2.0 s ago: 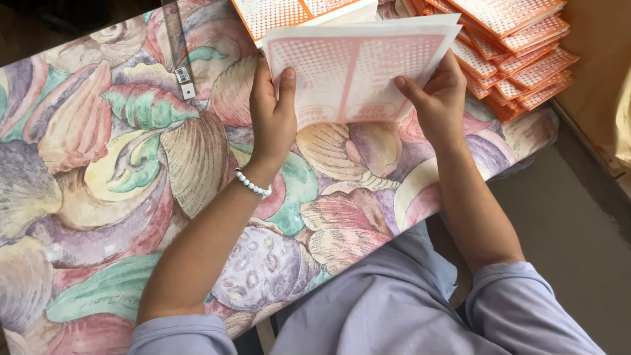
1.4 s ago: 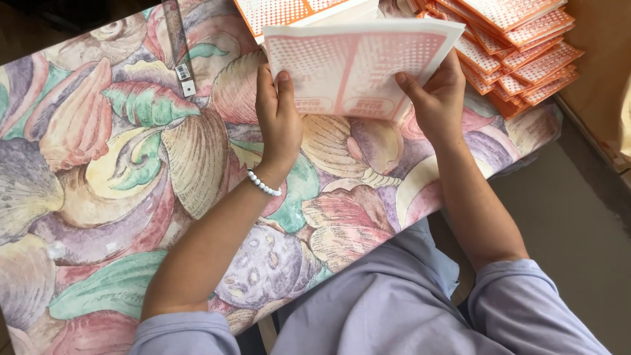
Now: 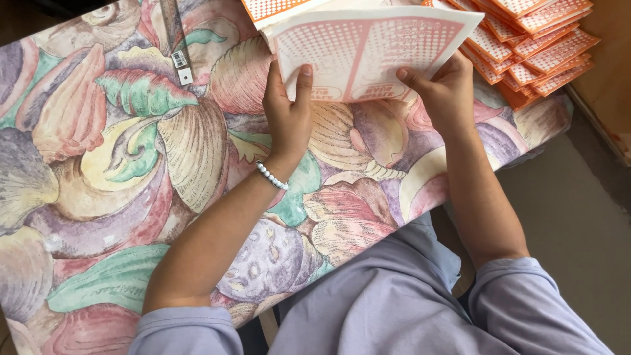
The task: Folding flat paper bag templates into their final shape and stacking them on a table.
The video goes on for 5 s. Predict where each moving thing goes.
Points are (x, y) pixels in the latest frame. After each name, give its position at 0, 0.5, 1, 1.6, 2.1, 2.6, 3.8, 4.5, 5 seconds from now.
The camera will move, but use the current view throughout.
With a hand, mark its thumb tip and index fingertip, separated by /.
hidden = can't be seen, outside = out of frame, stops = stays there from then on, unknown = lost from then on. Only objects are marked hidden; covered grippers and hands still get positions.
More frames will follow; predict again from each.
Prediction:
orange and white printed paper bag template: (360, 56) (359, 52) (349, 53) (353, 115) (344, 167) stops
left hand: (308, 69)/(297, 50) (303, 70)/(302, 58) (302, 69)/(301, 60) (324, 143)/(329, 129) (280, 106)/(285, 106) (289, 120)/(289, 112) (284, 121)/(286, 113) (296, 121)/(275, 136) (290, 121)/(274, 137)
right hand: (397, 72)/(412, 54) (419, 42)/outside outside/(382, 14) (400, 27)/(393, 39) (328, 107)/(326, 108) (326, 107)/(326, 109) (341, 104)/(334, 107) (336, 125)/(327, 117) (343, 122)/(314, 116)

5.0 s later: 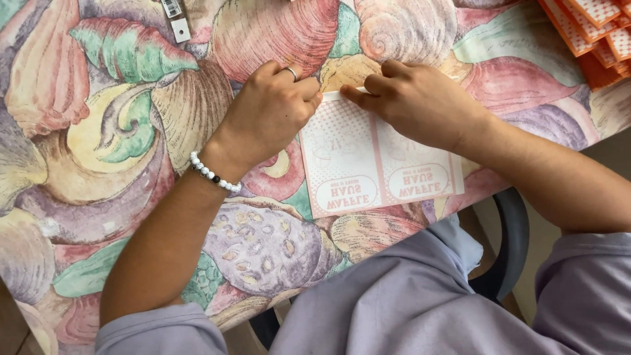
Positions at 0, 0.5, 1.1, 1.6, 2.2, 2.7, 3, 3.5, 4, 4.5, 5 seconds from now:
left hand: (315, 95)/(294, 114) (307, 95)/(296, 118) (332, 114)/(331, 99) (323, 128)/(333, 89) (318, 120)/(335, 96) (322, 123)/(344, 88) (320, 125)/(351, 88) (329, 129)/(350, 88) (347, 123)/(369, 83) (351, 123)/(370, 85) (349, 119)/(377, 81)
right hand: (380, 99)/(344, 89) (375, 96)/(334, 90) (368, 106)/(337, 91) (375, 98)/(360, 89) (376, 97)/(351, 87) (433, 77)/(412, 74) (428, 93)/(408, 81) (424, 92)/(414, 83) (436, 86)/(424, 79) (432, 81)/(432, 84) (428, 87)/(421, 80)

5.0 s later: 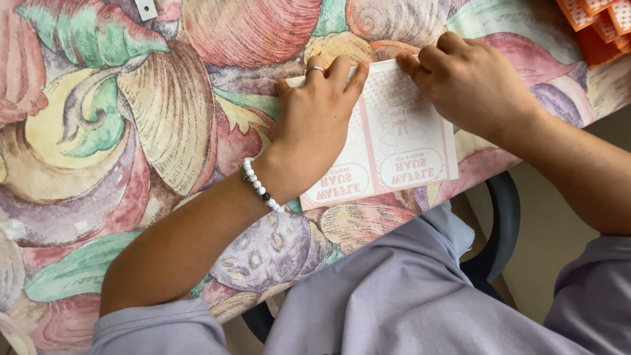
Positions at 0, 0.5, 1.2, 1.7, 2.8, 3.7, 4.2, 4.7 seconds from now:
orange and white printed paper bag template: (367, 133) (367, 133) (370, 132) (368, 132) (371, 130) (447, 69) (426, 86) (409, 149)
left hand: (335, 104)/(364, 62) (333, 103)/(366, 62) (332, 100)/(346, 69) (314, 90)/(324, 79) (378, 107)/(368, 50) (378, 86)/(363, 82) (371, 85)/(370, 81) (321, 149)/(328, 126)
right hand: (419, 68)/(411, 60) (429, 66)/(394, 55) (458, 54)/(466, 81) (410, 75)/(392, 66) (443, 62)/(428, 54) (565, 63)/outside outside (338, 16)/(324, 11)

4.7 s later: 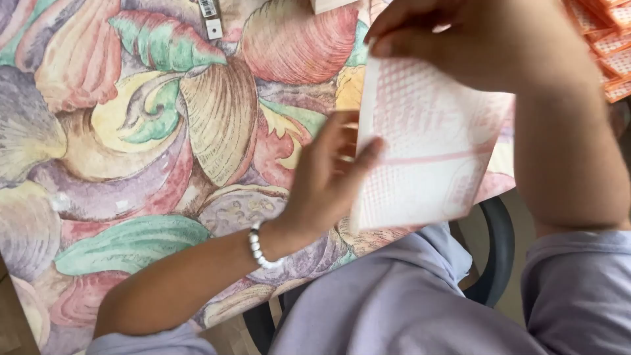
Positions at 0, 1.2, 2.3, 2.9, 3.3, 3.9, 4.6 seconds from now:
orange and white printed paper bag template: (429, 148) (376, 163) stops
left hand: (365, 138)/(365, 127) (322, 135)/(315, 109) (320, 136)/(316, 106) (321, 132)/(314, 104) (323, 133)/(314, 85) (314, 131)/(334, 102) (316, 132)/(335, 103)
right hand: (380, 47)/(370, 43) (321, 101)/(317, 98) (339, 113)/(349, 115) (342, 111)/(328, 107) (347, 108)/(318, 103) (412, 99)/(394, 102) (414, 100)/(402, 102)

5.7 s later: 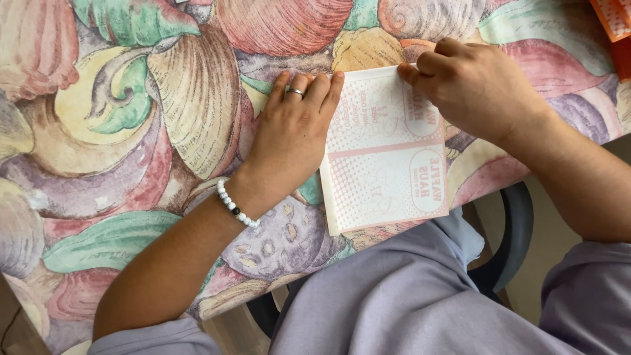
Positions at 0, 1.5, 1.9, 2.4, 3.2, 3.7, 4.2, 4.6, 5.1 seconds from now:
orange and white printed paper bag template: (385, 149) (388, 148) (390, 149) (385, 147) (388, 146) (432, 120) (567, 24) (545, 32) (543, 35)
left hand: (314, 110)/(341, 73) (340, 98)/(358, 72) (343, 96)/(362, 70) (331, 86)/(353, 78) (367, 95)/(356, 70) (413, 74)/(417, 29) (443, 32)/(451, 18) (433, 28)/(436, 1) (430, 25)/(437, 1)
right hand: (434, 71)/(404, 66) (429, 73)/(421, 71) (435, 63)/(413, 59) (436, 74)/(427, 70) (449, 93)/(449, 60) (463, 111)/(483, 56) outside (598, 41)/outside (592, 44)/outside

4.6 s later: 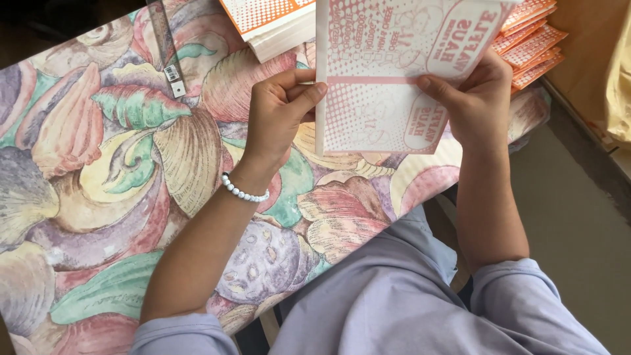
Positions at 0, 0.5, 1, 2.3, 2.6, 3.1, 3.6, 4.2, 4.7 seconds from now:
orange and white printed paper bag template: (389, 81) (389, 82) (375, 110) (357, 101) (355, 104) (329, 91) (317, 108) (336, 106) (340, 112)
left hand: (325, 87)/(326, 74) (322, 86)/(325, 74) (304, 68)/(310, 75) (325, 95)/(318, 76) (322, 92)/(314, 71) (304, 75)/(308, 58) (304, 76)/(291, 37) (314, 83)/(297, 44) (316, 89)/(309, 55)
right hand: (420, 81)/(437, 56) (419, 83)/(436, 55) (419, 81)/(417, 87) (372, 79)/(399, 50) (371, 83)/(405, 57) (356, 100)/(369, 87) (340, 136)/(355, 120) (368, 99)/(388, 66) (360, 87)/(373, 83)

